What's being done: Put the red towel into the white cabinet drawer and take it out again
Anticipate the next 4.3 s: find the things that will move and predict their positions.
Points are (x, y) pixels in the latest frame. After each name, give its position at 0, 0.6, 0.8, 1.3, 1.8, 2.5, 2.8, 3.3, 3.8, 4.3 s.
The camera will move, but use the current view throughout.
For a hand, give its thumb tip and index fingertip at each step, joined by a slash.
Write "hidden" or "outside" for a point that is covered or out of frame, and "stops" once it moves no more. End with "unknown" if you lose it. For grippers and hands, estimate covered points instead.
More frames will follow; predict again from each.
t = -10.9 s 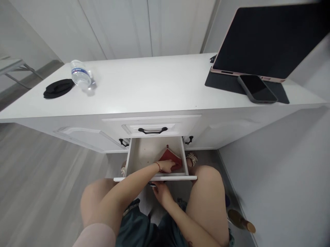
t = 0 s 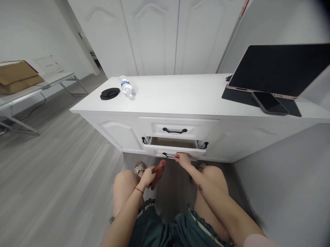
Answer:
white drawer with black handle: (173, 151) (173, 148) (173, 147) (172, 145) stops
white drawer with black handle: (175, 128) (175, 128) (175, 128) (175, 128) (175, 128) (175, 128) (175, 128) (175, 128) (174, 129) (174, 135)
right hand: (174, 158)/(175, 159) (174, 153)/(174, 154) (174, 152)/(174, 153) (174, 149)/(174, 150) (173, 147)/(174, 148) (174, 152)/(175, 146) (173, 166)/(170, 161) (174, 180)/(170, 177) (175, 136)/(173, 130) (172, 144)/(174, 139)

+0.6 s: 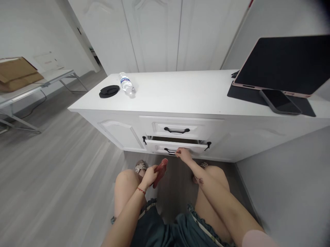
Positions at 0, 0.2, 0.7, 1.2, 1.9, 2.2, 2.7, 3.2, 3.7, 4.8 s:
white drawer with black handle: (177, 128) (177, 128) (177, 128) (177, 128) (177, 128) (177, 128) (177, 128) (176, 129) (176, 135) (176, 153)
right hand: (176, 153)/(176, 154) (175, 152)/(176, 152) (175, 149)/(176, 150) (175, 146)/(176, 148) (176, 152)/(176, 146) (174, 167)/(172, 161) (176, 181)/(171, 178) (177, 136)/(175, 130) (173, 144)/(176, 139) (173, 163)/(174, 158)

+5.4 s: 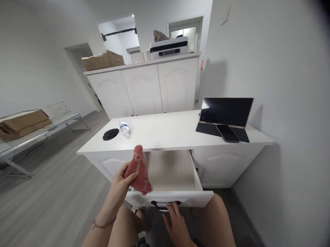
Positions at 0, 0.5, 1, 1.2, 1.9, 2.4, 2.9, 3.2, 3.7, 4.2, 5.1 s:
red towel: (139, 172) (166, 156) (180, 182) (181, 180) (177, 158) (166, 159) (155, 162) (155, 165) (157, 180) (164, 182) (170, 164)
left hand: (139, 171)/(138, 164) (164, 165)/(168, 163) (174, 194)/(185, 196) (175, 190)/(187, 189) (174, 163)/(182, 161) (164, 169)/(171, 161) (151, 173)/(160, 165) (149, 175)/(159, 169) (152, 192)/(160, 187) (157, 193)/(168, 193) (168, 175)/(174, 167)

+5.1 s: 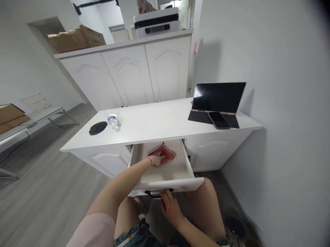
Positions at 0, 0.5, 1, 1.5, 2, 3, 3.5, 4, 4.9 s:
red towel: (162, 154) (153, 157) (136, 161) (112, 196) (134, 189) (174, 174) (181, 175) (157, 173) (144, 187)
white drawer with black handle: (159, 187) (160, 187) (160, 187) (160, 188) (162, 187) hidden hidden (161, 176) (160, 177)

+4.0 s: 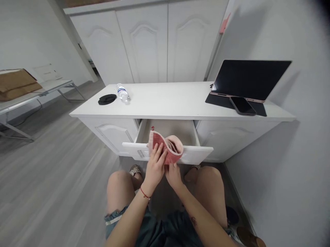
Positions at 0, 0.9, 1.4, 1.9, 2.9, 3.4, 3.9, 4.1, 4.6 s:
red towel: (165, 148) (148, 161) (160, 167) (184, 170) (150, 155) (145, 157) (141, 159) (144, 158) (158, 167)
white drawer with black handle: (167, 153) (166, 154) (166, 153) (166, 153) (166, 153) (166, 153) (166, 151) (166, 148) (166, 144)
left hand: (162, 160)/(168, 149) (156, 169)/(152, 158) (168, 171)/(163, 161) (191, 176)/(187, 168) (152, 161)/(151, 152) unknown
right hand: (165, 163)/(164, 157) (165, 163)/(164, 159) (172, 168)/(167, 159) (195, 181)/(194, 178) (183, 177)/(183, 174) (170, 170)/(167, 161) (168, 160)/(163, 156) (168, 157)/(163, 153) (167, 153)/(163, 150)

